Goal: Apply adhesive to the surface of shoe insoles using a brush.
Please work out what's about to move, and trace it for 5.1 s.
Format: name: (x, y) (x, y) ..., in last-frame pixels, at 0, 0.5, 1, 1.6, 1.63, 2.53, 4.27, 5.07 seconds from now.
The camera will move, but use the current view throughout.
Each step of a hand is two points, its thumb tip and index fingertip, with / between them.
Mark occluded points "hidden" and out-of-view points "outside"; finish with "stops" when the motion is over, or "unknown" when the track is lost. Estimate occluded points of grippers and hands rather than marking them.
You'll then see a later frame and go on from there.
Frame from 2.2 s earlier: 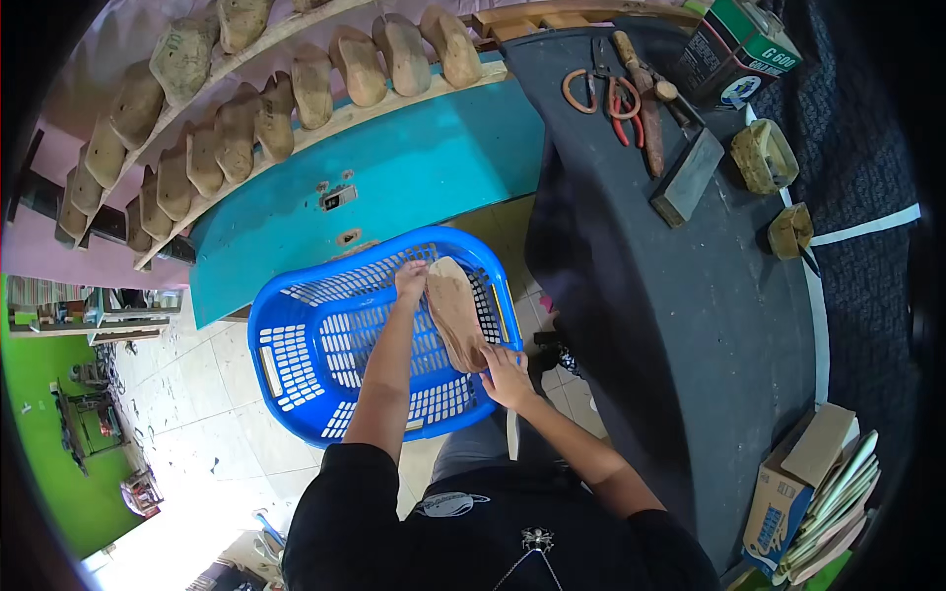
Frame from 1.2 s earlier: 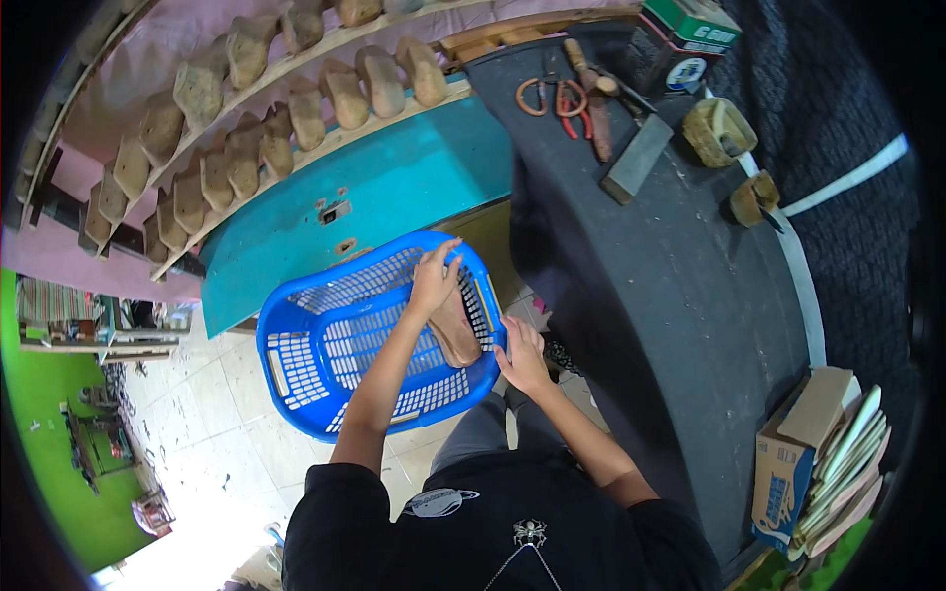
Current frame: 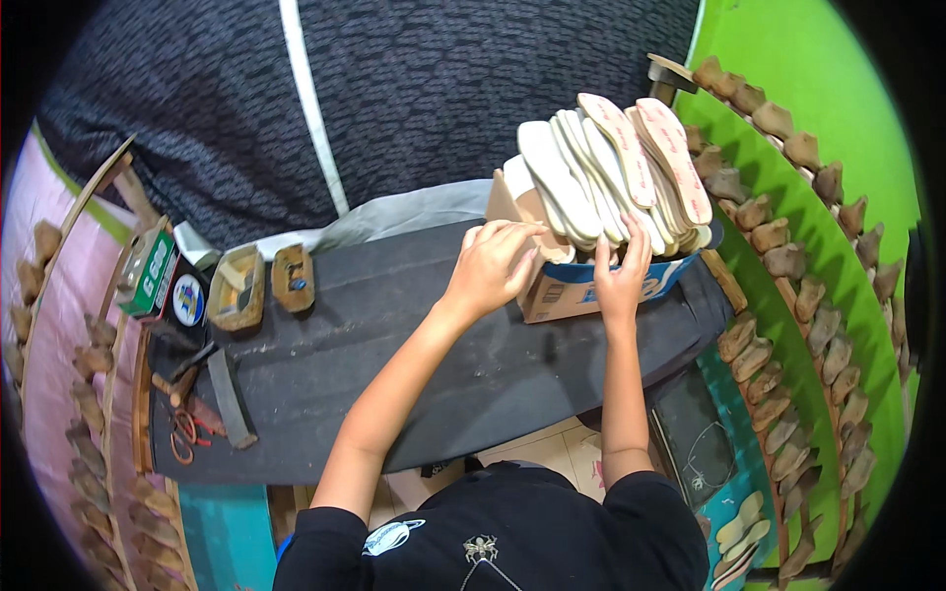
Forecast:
pink insole with red print: (619, 148) (622, 144) (620, 141) (505, 145) (487, 158) (348, 363) (358, 362) (347, 362)
blue-handled glue brush: (297, 282) (297, 282) (297, 282) (297, 282) (297, 282) (297, 282) (325, 278) (342, 365)
left hand: (531, 255)/(539, 231) (602, 220)/(608, 197) (591, 204)/(594, 186) (424, 178)/(450, 166) (390, 186)/(429, 174) (288, 357)/(302, 368) (299, 358)/(309, 362) (300, 357)/(309, 362)
right hand: (603, 239)/(625, 215) (625, 188)/(654, 171) (625, 185)/(650, 164) (551, 227)/(573, 188) (535, 241)/(555, 200) (405, 372)/(385, 332) (359, 255)/(347, 266) (364, 369)/(359, 362)

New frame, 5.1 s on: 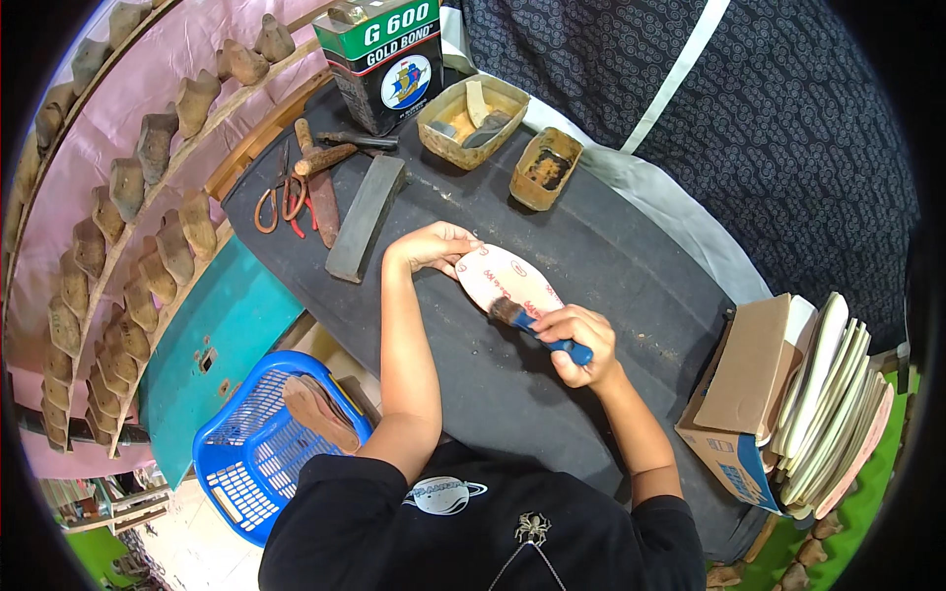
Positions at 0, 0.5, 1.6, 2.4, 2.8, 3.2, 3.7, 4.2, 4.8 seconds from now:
blue-handled glue brush: (540, 329) (518, 310) (532, 324) (553, 319) (569, 327) (538, 297) (553, 300) (592, 306) (564, 170)
right hand: (549, 348)/(552, 336) (534, 326)/(533, 316) (541, 333)/(544, 327) (569, 318)/(568, 315) (582, 319)/(578, 322) (564, 296)/(558, 297) (575, 298)/(573, 297) (608, 274)/(605, 289) (566, 166)/(571, 169)

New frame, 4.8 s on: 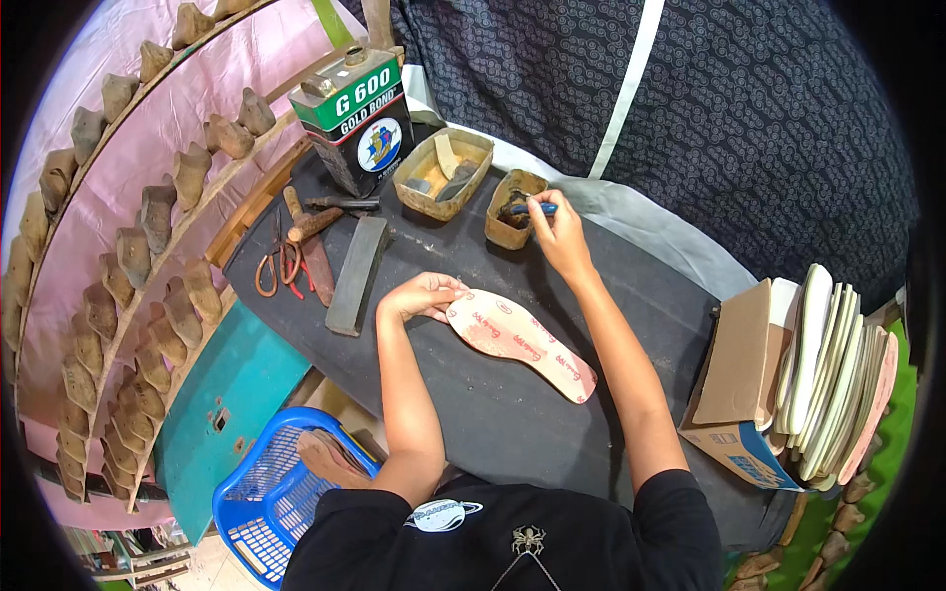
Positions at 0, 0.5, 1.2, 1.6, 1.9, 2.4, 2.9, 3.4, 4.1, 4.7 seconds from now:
blue-handled glue brush: (531, 208) (540, 208) (527, 293) (561, 315) (529, 290) (564, 293) (577, 298) (566, 301) (579, 303) (582, 311)
right hand: (532, 204)/(537, 206) (552, 198)/(553, 202) (535, 276)/(544, 283) (557, 293)/(568, 299) (539, 278)/(547, 283) (574, 268)/(578, 279) (583, 269)/(587, 280) (576, 272)/(580, 283) (586, 272)/(590, 282) (594, 284)/(597, 297)

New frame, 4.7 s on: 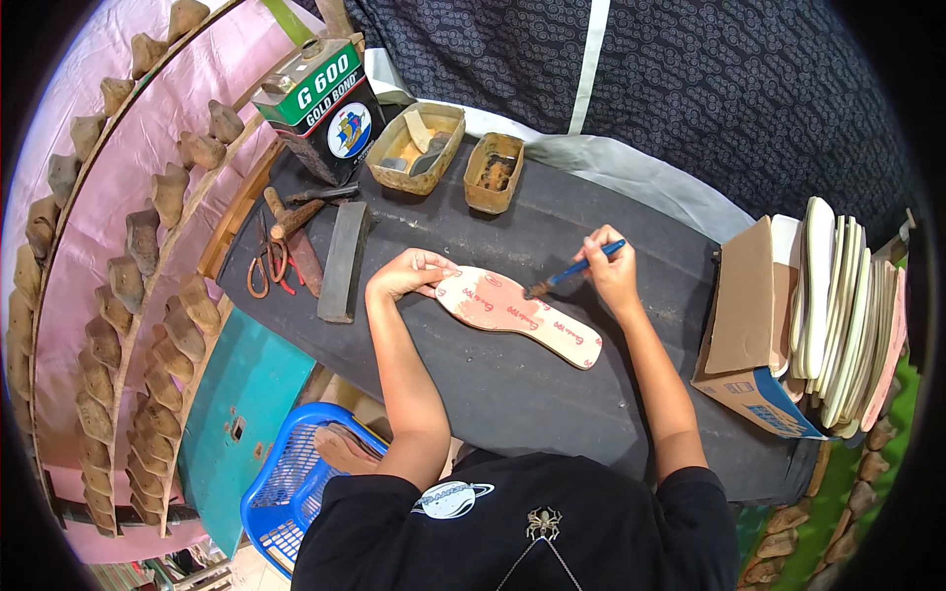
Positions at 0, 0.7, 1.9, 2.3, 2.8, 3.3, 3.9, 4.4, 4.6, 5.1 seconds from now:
pink insole with red print: (517, 310) (517, 311) (509, 297) (503, 286) (500, 284) (508, 278) stops
blue-handled glue brush: (575, 267) (592, 286) (590, 314) (522, 162) (510, 171) (569, 181) (563, 308) (560, 311) (574, 333) (565, 339)
left hand: (451, 272)/(457, 271) (450, 272)/(456, 270) (447, 250)/(449, 247) (433, 240)/(438, 232) (433, 240)/(436, 230) (440, 227)/(441, 218) stops
right hand: (584, 238)/(589, 251) (593, 257)/(601, 269) (587, 290)/(603, 299) (529, 157)/(536, 159) (503, 162)/(516, 164) (601, 165)/(596, 174) (568, 323)/(580, 309) (566, 322)/(581, 315) (572, 331)/(585, 329) (565, 342)/(577, 339)

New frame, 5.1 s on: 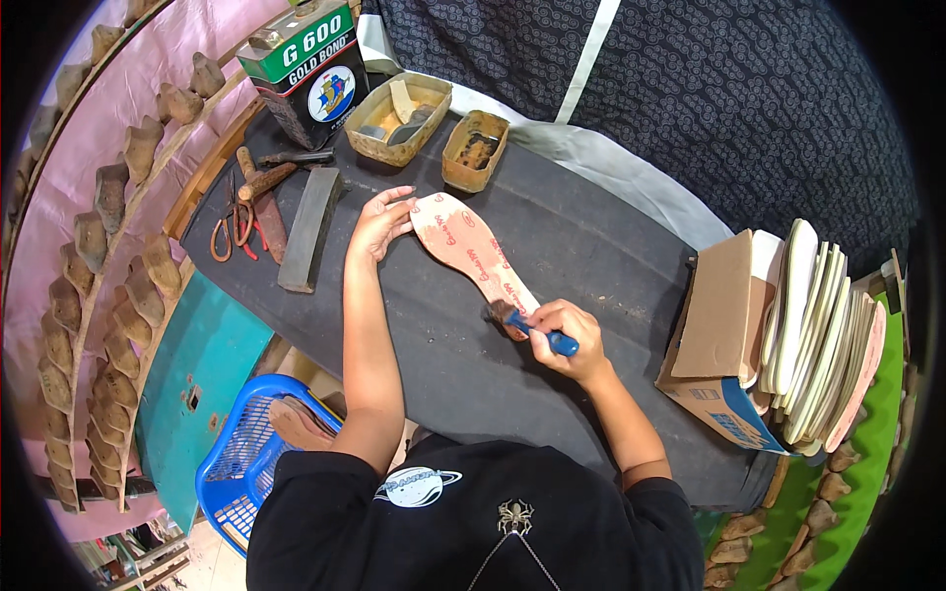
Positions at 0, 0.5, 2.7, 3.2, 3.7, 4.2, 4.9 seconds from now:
blue-handled glue brush: (532, 328) (549, 342) (564, 335) (542, 278) (573, 297) (546, 280) (552, 264)
right hand: (532, 331)/(545, 329) (550, 335)/(563, 342) (576, 320)/(586, 331) (554, 271)/(560, 274) (585, 270)/(592, 287) (554, 269)/(564, 276) (560, 233)/(560, 251)

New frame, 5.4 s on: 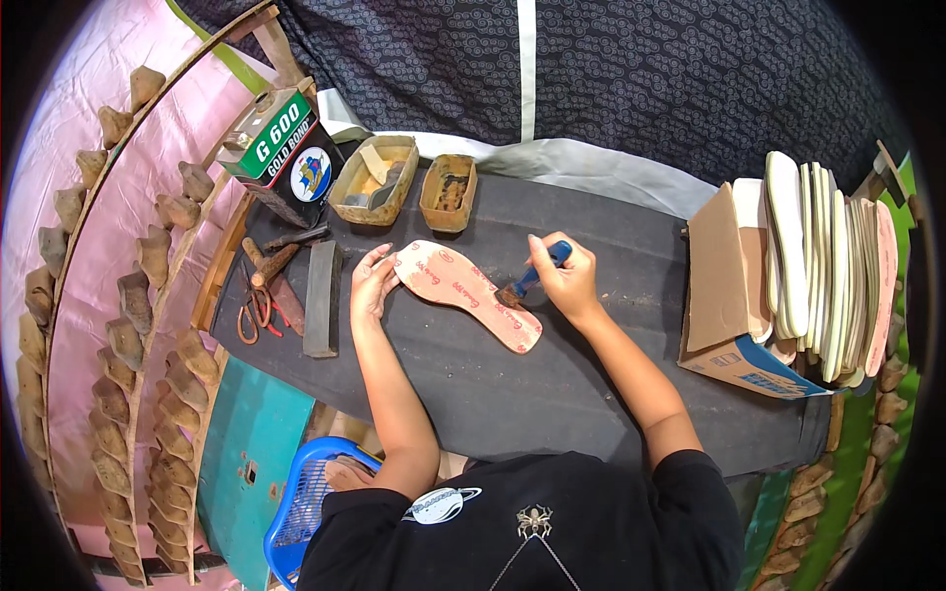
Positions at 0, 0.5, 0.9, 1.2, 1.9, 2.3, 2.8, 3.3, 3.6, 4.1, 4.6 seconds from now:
blue-handled glue brush: (534, 275) (564, 289) (539, 277) (568, 303) (552, 331) (541, 315) (547, 343) (573, 311) (575, 303) (500, 181) (457, 192)
right hand: (534, 242)/(539, 260) (565, 248)/(571, 271) (536, 246)/(547, 265) (569, 267)/(577, 289) (544, 313)/(561, 325) (537, 292)/(546, 308) (547, 314)/(557, 330) (585, 269)/(584, 296) (582, 261)/(584, 286) (509, 186)/(511, 178) (446, 194)/(456, 182)

